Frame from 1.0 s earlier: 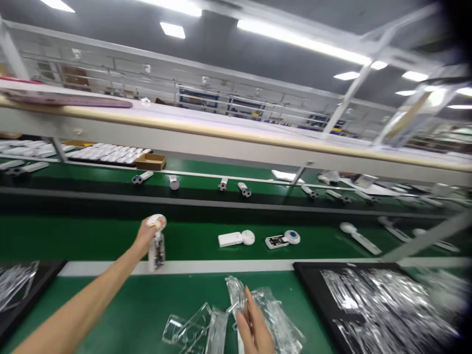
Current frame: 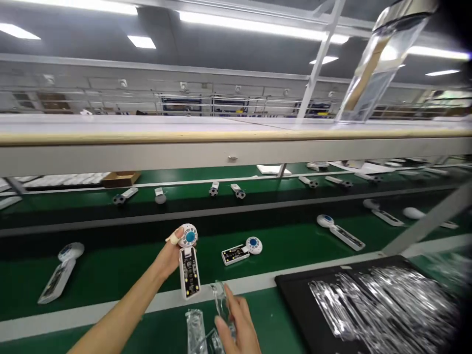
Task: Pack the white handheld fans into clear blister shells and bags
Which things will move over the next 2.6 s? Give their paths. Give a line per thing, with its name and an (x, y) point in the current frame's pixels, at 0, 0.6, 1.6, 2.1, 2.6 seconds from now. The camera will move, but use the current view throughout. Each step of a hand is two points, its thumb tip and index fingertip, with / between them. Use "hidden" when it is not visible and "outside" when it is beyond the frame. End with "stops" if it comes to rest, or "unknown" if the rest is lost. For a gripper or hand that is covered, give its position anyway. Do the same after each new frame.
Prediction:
white handheld fan: (189, 260) (108, 308) (81, 272) (66, 259) (66, 259)
white handheld fan: (242, 251) (242, 251) (242, 251) (242, 251) (178, 267)
clear plastic shell: (221, 301) (95, 341) (91, 288) (66, 270) (66, 270)
left hand: (184, 228)/(191, 229) (141, 257)/(156, 250) (127, 261)/(131, 265) (190, 246)/(190, 233) (195, 246)/(193, 236)
right hand: (224, 308)/(225, 283) (151, 322)/(166, 284) (136, 299)/(139, 299) unknown

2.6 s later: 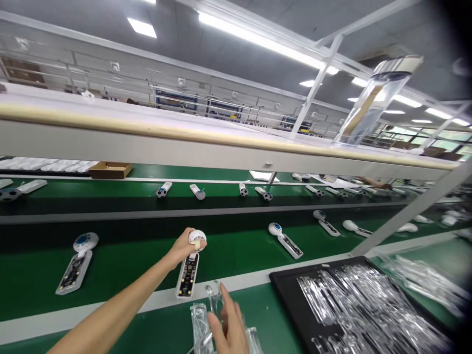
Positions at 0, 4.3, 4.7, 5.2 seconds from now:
white handheld fan: (190, 264) outside stops
white handheld fan: (326, 222) (246, 248) (199, 341) outside
left hand: (207, 244)/(202, 234) (247, 259)/(243, 260) (214, 318)/(196, 295) (169, 334)/(162, 310)
right hand: (215, 307)/(221, 284) (254, 267)/(249, 246) (239, 275)/(222, 292) (205, 278)/(186, 306)

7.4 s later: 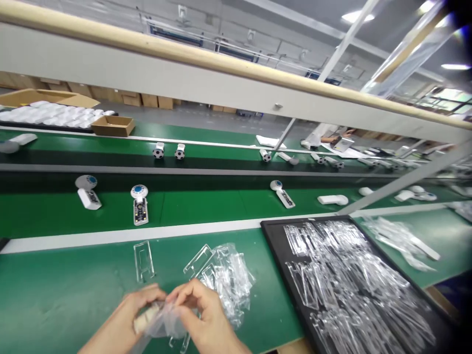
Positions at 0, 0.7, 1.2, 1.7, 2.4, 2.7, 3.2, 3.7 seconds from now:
bunch of clear plastic bags: (162, 323) (162, 300) (146, 296) (148, 297) (192, 307) (166, 299) (166, 298) (170, 326)
left hand: (167, 313)/(168, 313) (170, 280)/(170, 249) (153, 282)/(154, 278) (161, 275)/(156, 277) (207, 282)/(216, 278) (171, 285)/(167, 292) (170, 287)/(167, 299) (171, 308)/(166, 312)
right hand: (176, 312)/(173, 311) (225, 259)/(222, 265) (223, 257)/(221, 251) (251, 254)/(251, 260) (226, 266)/(224, 272) (231, 272)/(227, 271) (244, 267)/(242, 270) (199, 279)/(198, 274)

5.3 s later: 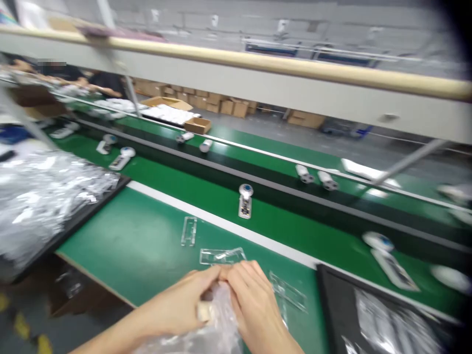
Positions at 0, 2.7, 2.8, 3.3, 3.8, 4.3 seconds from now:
white handheld fan: (451, 279) (451, 279) (432, 257) (393, 229) (330, 210) (212, 197)
clear plastic shell: hidden (372, 259) (376, 254) (368, 228) (282, 226) (219, 235)
right hand: (229, 281)/(222, 290) (369, 258)/(375, 260) (370, 255)/(379, 256) (360, 235)/(369, 229) (283, 229)/(262, 218) (216, 234)/(225, 215)

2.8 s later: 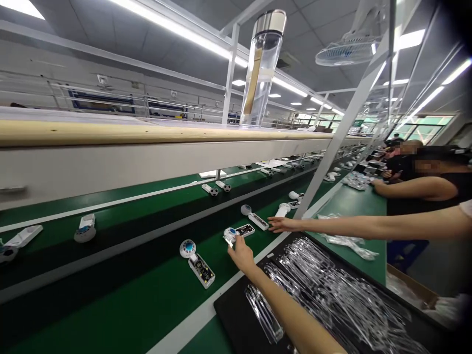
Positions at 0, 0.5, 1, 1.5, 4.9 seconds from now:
white handheld fan: (238, 233) (215, 229) hidden hidden hidden
clear plastic shell: (230, 241) (216, 224) outside hidden hidden
right hand: (228, 246)/(232, 240) (215, 235)/(218, 224) unknown

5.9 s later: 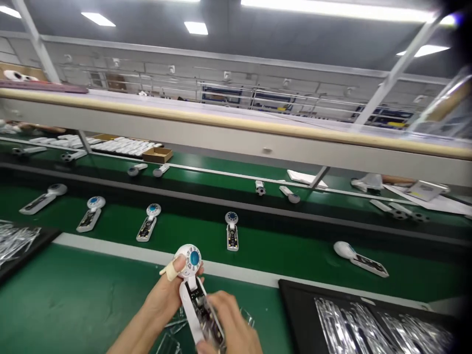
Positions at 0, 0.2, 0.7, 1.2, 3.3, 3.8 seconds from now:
white handheld fan: (194, 290) (187, 297) (190, 285) (179, 325) (183, 226) (183, 226)
white handheld fan: (360, 259) (360, 259) (360, 259) (360, 259) (243, 249) (190, 314)
clear plastic shell: (245, 296) (193, 313) (193, 304) (209, 317) (180, 233) (180, 233)
left hand: (189, 254)/(194, 253) (169, 265)/(180, 246) (169, 266)/(183, 241) (203, 320)/(201, 290) (235, 278)/(232, 272) (219, 318)/(211, 288)

